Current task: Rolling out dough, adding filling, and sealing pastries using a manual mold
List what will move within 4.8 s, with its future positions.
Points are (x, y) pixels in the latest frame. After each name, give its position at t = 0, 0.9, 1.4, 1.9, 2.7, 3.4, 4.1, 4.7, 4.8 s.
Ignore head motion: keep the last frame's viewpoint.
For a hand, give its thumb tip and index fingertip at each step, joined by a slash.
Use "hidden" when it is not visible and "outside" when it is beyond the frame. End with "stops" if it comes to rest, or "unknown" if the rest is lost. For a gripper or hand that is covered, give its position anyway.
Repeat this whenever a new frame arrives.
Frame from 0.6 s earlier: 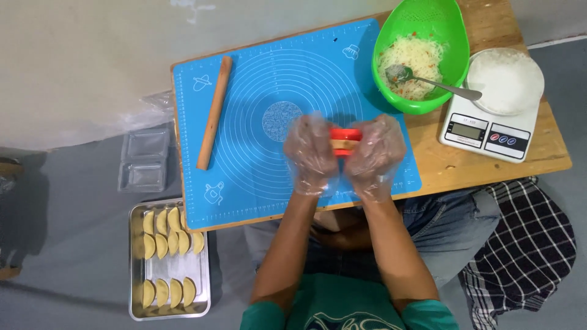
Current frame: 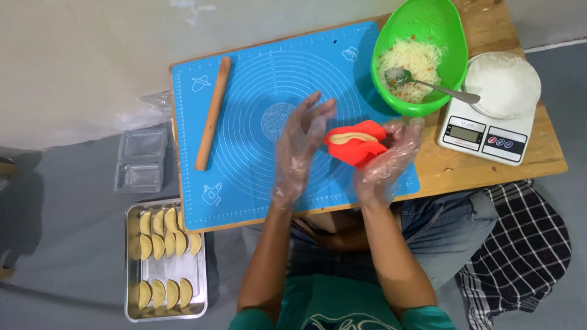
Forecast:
red plastic dumpling mold: (356, 143) (318, 202) (306, 212) (290, 210) (280, 232) (237, 272) (203, 269) (198, 268) (198, 267)
strip of excess dough: (352, 138) (322, 193) (313, 203) (305, 233) (329, 301) (263, 278) (240, 279) (224, 280) (226, 278)
left hand: (328, 128)/(323, 99) (325, 213)/(306, 207) (310, 218)/(299, 211) (269, 198)/(281, 200) (252, 224)/(281, 215) (221, 270)/(223, 260) (206, 290)/(179, 277) (170, 279)/(177, 259) (169, 273)/(171, 257)
right hand: (428, 126)/(391, 138) (330, 197)/(314, 181) (314, 201)/(315, 196) (317, 245)/(318, 223) (335, 302)/(328, 288) (248, 289)/(252, 269) (230, 274)/(227, 262) (218, 270)/(221, 261) (221, 268)/(222, 258)

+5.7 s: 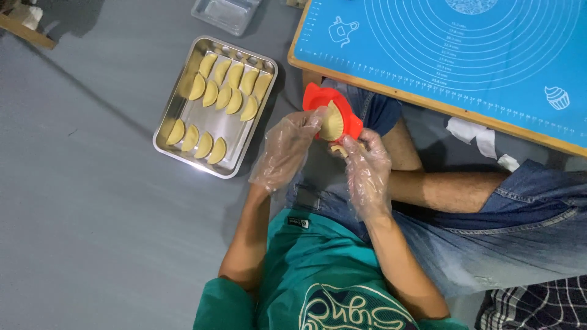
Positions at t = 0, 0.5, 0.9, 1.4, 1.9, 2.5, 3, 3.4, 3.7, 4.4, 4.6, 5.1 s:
red plastic dumpling mold: (332, 112) (336, 116) (335, 125) (319, 138) (322, 144) (325, 147) (335, 179) (322, 171) (320, 175) (358, 192) (359, 187) (360, 194)
half-moon filled pastry: (332, 122) (331, 125) (324, 120) (284, 119) (230, 127) (227, 118) (237, 98) (228, 102) (222, 96) (219, 29) (222, 32) (226, 22)
strip of excess dough: (338, 149) (339, 151) (338, 155) (334, 166) (339, 170) (342, 174) (357, 202) (349, 189) (351, 189) (385, 210) (386, 204) (387, 213)
left hand: (323, 119)/(320, 131) (328, 128)/(321, 116) (325, 119)/(319, 112) (274, 107)/(282, 103) (228, 123)/(225, 118) (220, 107)/(222, 108) (231, 89)/(231, 90) (225, 100)/(225, 102) (219, 92)/(218, 93) (221, 28)/(219, 27) (221, 28)/(220, 25) (227, 25)/(224, 23)
right hand: (345, 139)/(354, 131) (350, 139)/(351, 132) (346, 140)/(346, 136) (337, 152)/(338, 149) (342, 157)/(345, 153) (347, 160)/(349, 157) (362, 191)/(358, 184) (357, 180)/(353, 167) (354, 181)/(349, 168) (388, 199)/(385, 193) (388, 193)/(385, 187) (390, 206)/(385, 198)

